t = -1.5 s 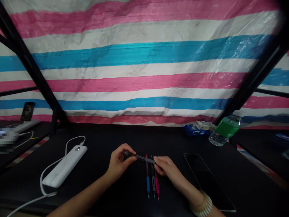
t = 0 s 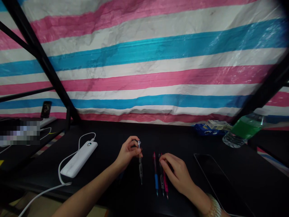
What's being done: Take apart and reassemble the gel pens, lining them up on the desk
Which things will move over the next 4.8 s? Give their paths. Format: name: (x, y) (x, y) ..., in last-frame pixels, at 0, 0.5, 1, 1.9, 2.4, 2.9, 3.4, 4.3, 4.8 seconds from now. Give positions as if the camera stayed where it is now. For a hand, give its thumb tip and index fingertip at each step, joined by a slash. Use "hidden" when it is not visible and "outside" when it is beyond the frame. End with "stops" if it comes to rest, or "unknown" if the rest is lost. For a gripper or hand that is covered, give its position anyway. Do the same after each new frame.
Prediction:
clear gel pen with gray grip: (140, 163) (135, 158) (133, 160) (130, 154) hidden hidden hidden hidden hidden
pink gel pen with blue grip: (156, 174) (156, 174) (156, 174) (156, 176) (150, 160) (152, 162) (153, 160) (151, 158) (150, 155)
left hand: (143, 150)/(139, 141) (139, 145)/(135, 137) (137, 149)/(138, 140) (152, 173)/(159, 172) (146, 159)/(153, 159) (149, 162)/(148, 164) (149, 159)/(149, 167) (148, 158)/(150, 155) (145, 157)/(147, 156)
right hand: (162, 160)/(160, 164) (162, 161)/(160, 164) (162, 160)/(161, 165) (168, 156)/(166, 164) (159, 160)/(155, 160) (162, 163)/(160, 168) (162, 160)/(160, 164) (161, 156)/(163, 166) (161, 157)/(161, 155)

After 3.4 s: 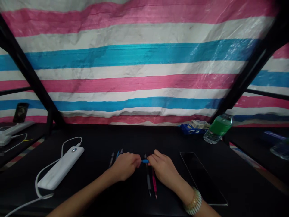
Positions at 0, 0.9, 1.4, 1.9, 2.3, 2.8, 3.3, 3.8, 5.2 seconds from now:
pink gel pen with blue grip: (142, 161) (140, 160) (139, 156) (141, 156) (144, 153) (144, 150) (144, 151) (141, 155) (140, 153)
left hand: (138, 160)/(138, 169) (137, 160)/(140, 156) (134, 158)/(136, 157) (135, 157)/(138, 156) (132, 152)/(135, 150) (131, 150)/(131, 145) (132, 150)/(131, 145) (136, 155)/(135, 150) (135, 154)/(133, 149)
right hand: (151, 161)/(149, 164) (150, 157)/(152, 166) (149, 158)/(150, 156) (150, 156)/(151, 158) (157, 154)/(158, 154) (163, 153)/(165, 153) (163, 153)/(165, 153) (152, 157)/(154, 155) (152, 154)/(153, 160)

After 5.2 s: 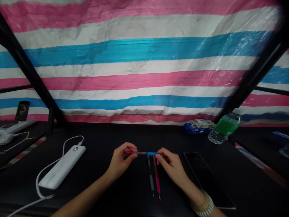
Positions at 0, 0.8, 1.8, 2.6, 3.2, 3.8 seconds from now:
pink gel pen with blue grip: (143, 153) (143, 159) (138, 168) (134, 166) (132, 164) (126, 168)
left hand: (137, 154)/(136, 149) (132, 158)/(140, 163) (138, 151)/(134, 145) (137, 149)/(134, 143) (135, 146)/(131, 141) (133, 152)/(134, 146)
right hand: (156, 154)/(156, 160) (155, 155)/(162, 170) (157, 151)/(151, 155) stops

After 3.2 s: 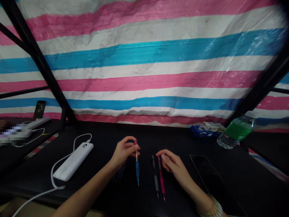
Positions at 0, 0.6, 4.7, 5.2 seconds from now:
pink gel pen with blue grip: (137, 163) (131, 167) stops
left hand: (140, 146)/(136, 141) (138, 152)/(139, 146) unknown

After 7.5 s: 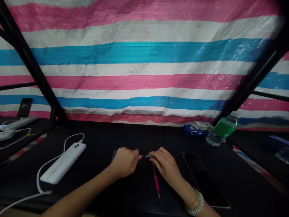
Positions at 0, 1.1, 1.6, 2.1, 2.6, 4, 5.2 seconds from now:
dark gel pen with gray grip: (143, 156) (142, 154) (142, 154) (144, 152) (145, 149) (144, 152) (144, 152)
left hand: (140, 156)/(135, 159) (139, 155)/(136, 157) (140, 157)/(136, 157) (138, 153)/(138, 153) (134, 148)/(136, 146) (138, 152)/(139, 152) (138, 150)/(139, 150)
right hand: (151, 157)/(148, 155) (153, 153)/(154, 158) (152, 153)/(153, 157) (154, 153)/(155, 153) (162, 150)/(162, 151) (154, 153)/(155, 151) (155, 154)/(154, 156)

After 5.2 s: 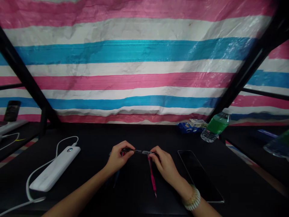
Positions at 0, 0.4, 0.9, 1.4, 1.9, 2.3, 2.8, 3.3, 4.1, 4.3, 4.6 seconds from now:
dark gel pen with gray grip: (140, 152) (140, 154) (140, 157) (135, 151) (132, 157) (131, 161) (131, 161) (128, 159) (126, 157) (125, 157) hidden
all-pink gel pen: (152, 175) (152, 175) (152, 175) (152, 175) (152, 175) (152, 175) (152, 175) (152, 175) (152, 175) (152, 175) (146, 164)
left hand: (134, 151)/(135, 150) (132, 151)/(136, 153) (129, 153)/(135, 157) (130, 146)/(124, 136) (132, 150)/(128, 135) (134, 150)/(131, 141) (135, 149)/(130, 142) (132, 146)/(128, 139) (135, 155)/(140, 148) (147, 173)/(154, 172) (141, 162)/(143, 161)
right hand: (151, 153)/(151, 155) (151, 151)/(156, 163) (151, 151)/(157, 165) (147, 156)/(147, 170) (146, 159)/(143, 168) (150, 154)/(147, 161) (150, 154)/(147, 161) (150, 153)/(147, 160) (161, 148)/(156, 155) (166, 146)/(159, 154) (152, 152)/(146, 157)

